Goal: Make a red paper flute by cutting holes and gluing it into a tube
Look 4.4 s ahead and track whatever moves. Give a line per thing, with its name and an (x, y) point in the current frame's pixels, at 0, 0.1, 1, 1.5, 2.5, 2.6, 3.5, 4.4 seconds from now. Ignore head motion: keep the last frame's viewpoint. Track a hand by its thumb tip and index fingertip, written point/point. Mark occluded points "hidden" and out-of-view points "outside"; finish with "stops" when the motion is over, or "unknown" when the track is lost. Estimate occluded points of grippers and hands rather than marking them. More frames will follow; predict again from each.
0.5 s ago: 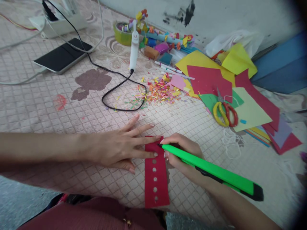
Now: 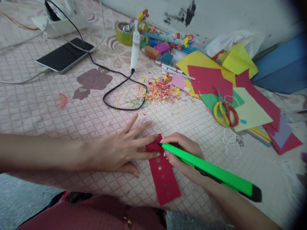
red paper strip with holes: (162, 169) (162, 169) (165, 168) (165, 166) (167, 162) (167, 162) (161, 148) (165, 143)

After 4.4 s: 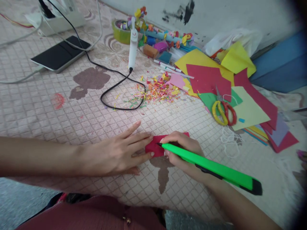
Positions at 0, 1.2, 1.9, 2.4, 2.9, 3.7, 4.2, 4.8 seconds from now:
red paper strip with holes: (164, 142) (167, 138) (164, 138) (165, 136) (163, 134) (162, 134) (163, 133) (160, 132)
left hand: (140, 168)/(153, 155) (137, 167)/(154, 156) (138, 172)/(157, 157) (138, 169)/(157, 157) (141, 170)/(160, 157) (139, 172)/(161, 157) (140, 172)/(160, 156) (139, 172)/(159, 158)

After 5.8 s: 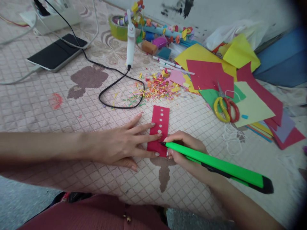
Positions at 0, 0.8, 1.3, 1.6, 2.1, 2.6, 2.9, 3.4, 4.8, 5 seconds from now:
red paper strip with holes: (159, 130) (158, 130) (155, 129) (155, 129) (153, 129) stops
green and black utility knife: (218, 167) (218, 167) (219, 169) (219, 167) (221, 170) (221, 173) (222, 177) (222, 179) (207, 191) (212, 191)
left hand: (136, 165)/(158, 157) (138, 165)/(160, 153) (140, 170)/(159, 153) (140, 172)/(159, 154) (142, 176)/(162, 154) (141, 174)/(161, 154) (143, 176)/(163, 152) (142, 174)/(162, 153) stops
right hand: (172, 147)/(166, 144) (173, 146)/(167, 144) (173, 147)/(167, 144) (172, 147)/(166, 144) (174, 147)/(168, 145) (173, 149)/(168, 144) (173, 150)/(168, 144) (172, 150)/(168, 145) (170, 154)/(170, 148) (170, 154)/(170, 147)

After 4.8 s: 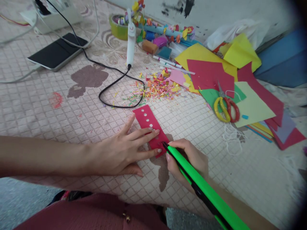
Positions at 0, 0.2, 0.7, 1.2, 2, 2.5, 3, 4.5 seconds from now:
green and black utility knife: (206, 190) (211, 190) (215, 189) (209, 190) (214, 191) (218, 188) (216, 188) (220, 185)
right hand: (169, 154)/(169, 147) (169, 153)/(170, 147) (170, 151)/(169, 145) (169, 153)/(169, 146) (172, 154)/(171, 147) (171, 151)/(171, 144) stops

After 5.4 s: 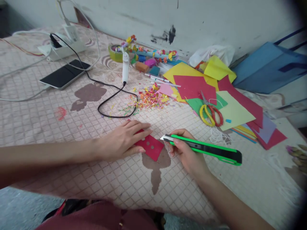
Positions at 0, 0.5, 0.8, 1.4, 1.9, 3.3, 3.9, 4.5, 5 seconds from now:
red paper strip with holes: (145, 142) (139, 139) (139, 140) (139, 140) (139, 140) (139, 136) stops
green and black utility knife: (202, 148) (201, 169) (200, 170) (200, 176) (203, 160) (205, 142) (195, 141) (195, 143) (208, 136)
left hand: (146, 152)/(152, 135) (142, 172)/(155, 156) (143, 172)/(156, 156) (142, 172)/(155, 156) (142, 172)/(155, 156) (142, 168)/(151, 164) (140, 132)/(146, 127) (136, 120)/(142, 120) (121, 100)/(125, 101)
right hand: (172, 139)/(172, 137) (164, 151)/(161, 147) (163, 151)/(160, 147) (164, 151)/(159, 148) (166, 147)/(164, 144) (180, 131)/(179, 131) (171, 131)/(169, 130) (170, 132)/(168, 130) (187, 125)/(183, 125)

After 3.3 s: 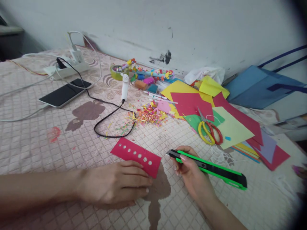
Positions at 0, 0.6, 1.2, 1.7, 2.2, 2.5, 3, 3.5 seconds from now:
green and black utility knife: (207, 168) (196, 167) (197, 169) (210, 160) (210, 155) (205, 155) (201, 153) (196, 155)
left hand: (139, 202)/(149, 195) (137, 156)/(144, 149) (134, 141)/(141, 140) (119, 120)/(124, 120) (119, 135)/(124, 127) (120, 137)/(125, 129) (117, 146)/(124, 140) (121, 157)/(129, 143)
right hand: (180, 154)/(178, 153) (171, 153)/(168, 151) (169, 155)/(168, 152) (186, 147)/(183, 146) (187, 143)/(185, 143) (182, 144)/(181, 141) (178, 146)/(176, 141) (177, 144)/(178, 133)

